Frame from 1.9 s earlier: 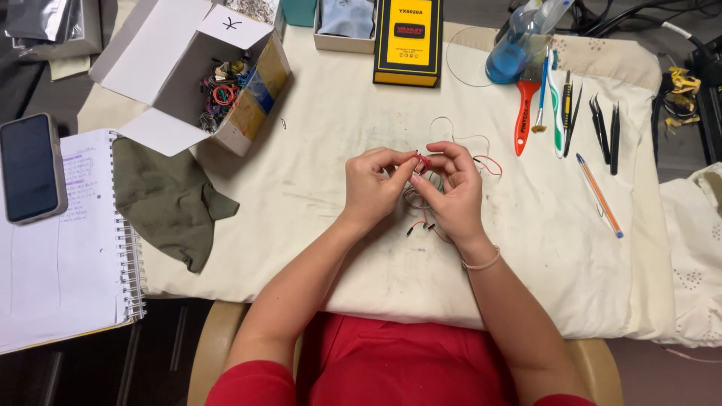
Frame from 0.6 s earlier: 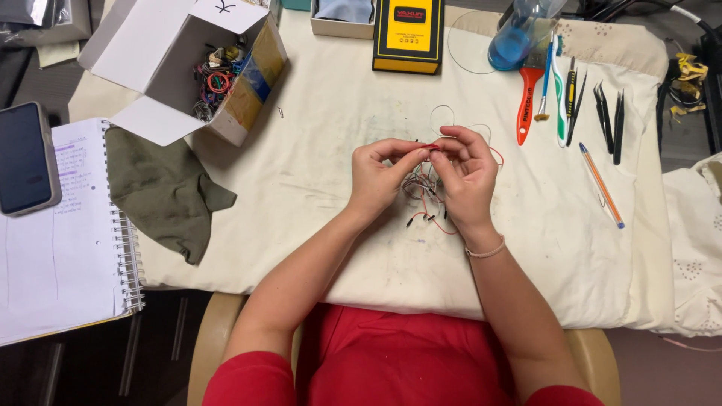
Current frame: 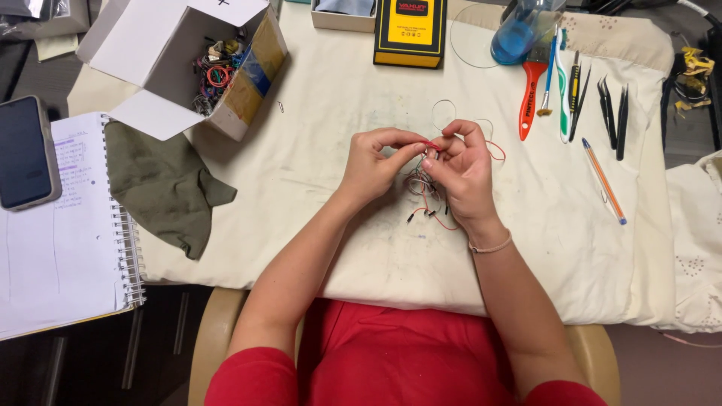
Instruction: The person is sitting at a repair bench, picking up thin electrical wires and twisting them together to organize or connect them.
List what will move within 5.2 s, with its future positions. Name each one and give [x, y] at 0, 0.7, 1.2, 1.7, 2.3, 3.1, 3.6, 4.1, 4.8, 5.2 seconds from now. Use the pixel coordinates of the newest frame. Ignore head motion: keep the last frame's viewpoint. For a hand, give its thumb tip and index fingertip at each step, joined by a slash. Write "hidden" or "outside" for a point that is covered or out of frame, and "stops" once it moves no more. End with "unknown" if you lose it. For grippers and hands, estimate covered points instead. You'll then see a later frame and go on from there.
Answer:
red jumper wire: [432, 145] [430, 147] [203, 68] hidden hidden hidden hidden hidden hidden hidden
white jumper wire: [450, 107] [450, 107] [450, 107] [486, 88] [412, 117] [482, 182] [390, 137] [424, 154] [425, 168] [420, 162]
left hand: [426, 146]/[428, 140] [427, 146]/[428, 141] [210, 76]/[204, 78] [304, 75]/[273, 47] [332, 92]/[346, 120] [427, 190]/[438, 190] [394, 125]/[398, 105] [420, 155]/[432, 165] [426, 169]/[434, 183] [428, 173]/[432, 167]
right hand: [425, 161]/[447, 132] [446, 143]/[447, 124] [540, 125]/[533, 112] [490, 119]/[478, 112] [469, 141]/[466, 125] [495, 181]/[479, 181] [408, 165]/[401, 162] [434, 146]/[430, 141] [431, 150]/[428, 148] [424, 154]/[422, 150]

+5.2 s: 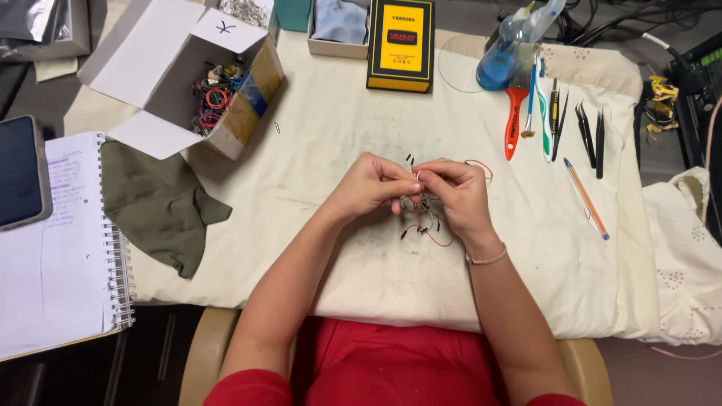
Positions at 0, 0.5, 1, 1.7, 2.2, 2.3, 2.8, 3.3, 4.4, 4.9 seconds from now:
white jumper wire: [416, 180] [418, 173] [419, 169] [417, 166] [418, 162] [417, 159] [418, 160] [414, 161] [424, 161] [416, 163]
left hand: [420, 191]/[424, 185] [415, 164]/[401, 157] [425, 174]/[424, 159] [414, 169]/[416, 154] [411, 164]/[416, 152] [411, 164]/[416, 151] [415, 162]/[416, 154] [405, 158]/[410, 150] [416, 163]/[420, 157] [408, 160]/[412, 158]
right hand: [416, 173]/[414, 170] [426, 160]/[425, 157] [423, 162]/[424, 158] [423, 163]/[422, 158] [421, 168]/[426, 143] [423, 167]/[431, 144] [422, 163]/[433, 154] [416, 170]/[420, 168] [425, 169]/[435, 149] [420, 171]/[411, 175]

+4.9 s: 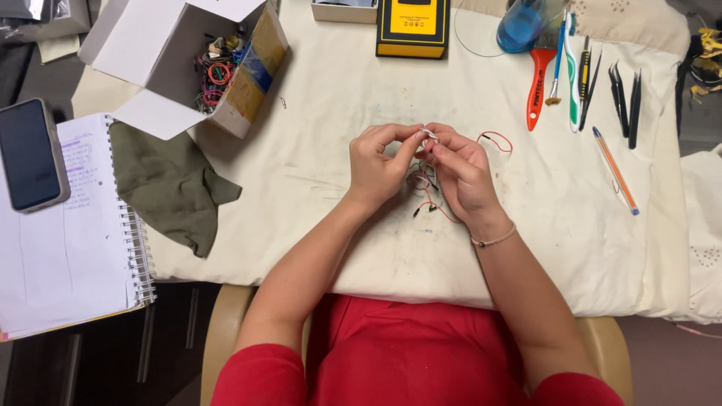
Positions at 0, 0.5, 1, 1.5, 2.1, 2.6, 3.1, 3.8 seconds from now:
white jumper wire: [429, 135] [431, 135] [445, 155] [204, 66] [213, 79] stops
red jumper wire: [500, 139] [500, 139] [500, 139] [500, 139] [467, 134] [439, 146] [409, 125] [431, 143]
left hand: [419, 132]/[424, 129] [421, 130]/[424, 124] [434, 150]/[435, 146] [203, 62]/[210, 82] [433, 136]/[426, 93] [435, 152]/[443, 154] [390, 107]/[397, 98] [424, 150]/[433, 155]
right hand: [432, 144]/[423, 148] [436, 135]/[440, 132] [455, 135]/[444, 161] [476, 127]/[481, 113] [487, 115]/[480, 127] [441, 135]/[445, 140] [417, 155]/[414, 149] [445, 129]/[435, 129]

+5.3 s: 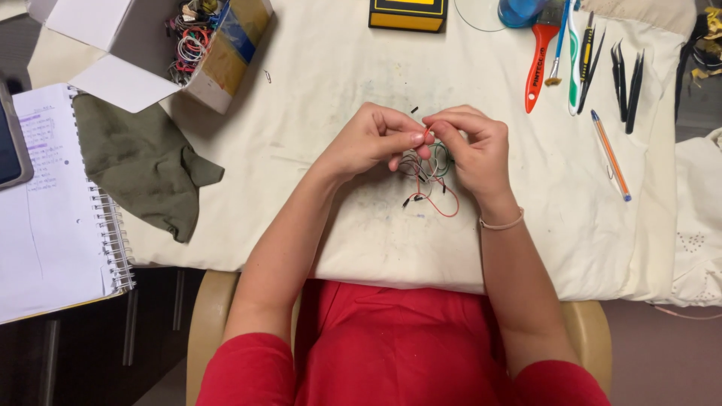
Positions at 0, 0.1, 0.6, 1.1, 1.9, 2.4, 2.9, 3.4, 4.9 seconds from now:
red jumper wire: [429, 133] [428, 135] [425, 139] [426, 125] [418, 108] [426, 123] [424, 122] [420, 107] [423, 124]
left hand: [425, 142]/[435, 139] [425, 147]/[434, 141] [425, 146]/[425, 144] [430, 131]/[428, 123] [408, 108]/[408, 108] [422, 120]/[427, 118] [420, 118]/[422, 114] [414, 110]/[419, 107] [421, 108]/[423, 108]
right hand: [430, 122]/[426, 122] [429, 124]/[422, 125] [427, 135]/[422, 133] [428, 121]/[428, 116] [430, 122]/[430, 115] [432, 119]/[434, 103] [410, 146]/[424, 107] [436, 113]/[443, 106] [427, 120]/[418, 114]

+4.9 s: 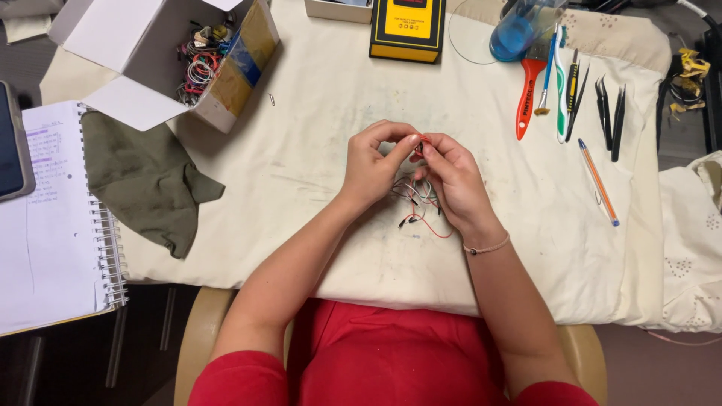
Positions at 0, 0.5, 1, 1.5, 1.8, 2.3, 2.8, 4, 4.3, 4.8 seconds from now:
red jumper wire: [419, 150] [426, 147] [422, 145] [421, 144] [416, 149] [410, 140] [178, 51] [198, 62] stops
green jumper wire: [430, 183] [430, 183] [430, 183] [430, 183] [430, 183] [430, 183] [430, 183] [435, 133] [440, 133] [464, 116]
tangle of thin wires: [417, 198] [417, 198] [417, 198] [417, 198] [417, 198] [417, 198] [417, 198] [421, 188] [418, 185] [409, 168]
left hand: [417, 136]/[419, 136] [420, 139]/[422, 143] [417, 143]/[416, 147] [420, 143]/[422, 140] [408, 153]/[411, 153] [409, 135]/[411, 126] [182, 53]/[187, 58] [429, 159]/[437, 153] [423, 163]/[432, 150] [387, 125]/[398, 101]
right hand: [423, 147]/[414, 141] [412, 156]/[423, 154] [414, 152]/[428, 135] [420, 148]/[423, 146] [420, 153]/[422, 153] [434, 152]/[436, 149] [415, 176]/[418, 160] [448, 139]/[455, 127] [452, 140]/[465, 127] [520, 120]/[529, 116]

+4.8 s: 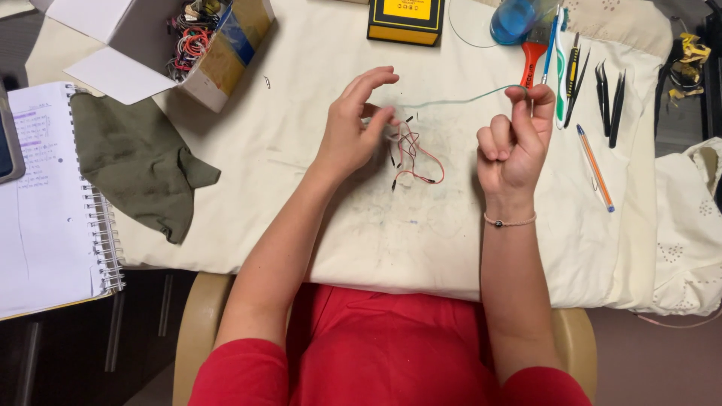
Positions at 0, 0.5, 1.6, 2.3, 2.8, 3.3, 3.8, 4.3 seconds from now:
green jumper wire: [465, 99] [469, 91] [469, 114] [426, 123] [427, 126] [427, 132] [407, 117] [406, 122]
tangle of thin wires: [410, 151] [381, 148] [332, 121] stops
left hand: [386, 108]/[398, 82] [377, 101]/[380, 83] [406, 126]/[404, 143] [406, 125]/[415, 147] [420, 127]/[429, 122] [414, 144]/[433, 157] [413, 122]/[422, 116] [408, 128]/[424, 121]
right hand: [521, 102]/[531, 98] [569, 104]/[575, 97] [545, 115]/[553, 104] [442, 118]/[434, 115] [436, 125]/[429, 122] [438, 121]/[429, 115] [426, 134]/[424, 133] [410, 136]/[409, 137]

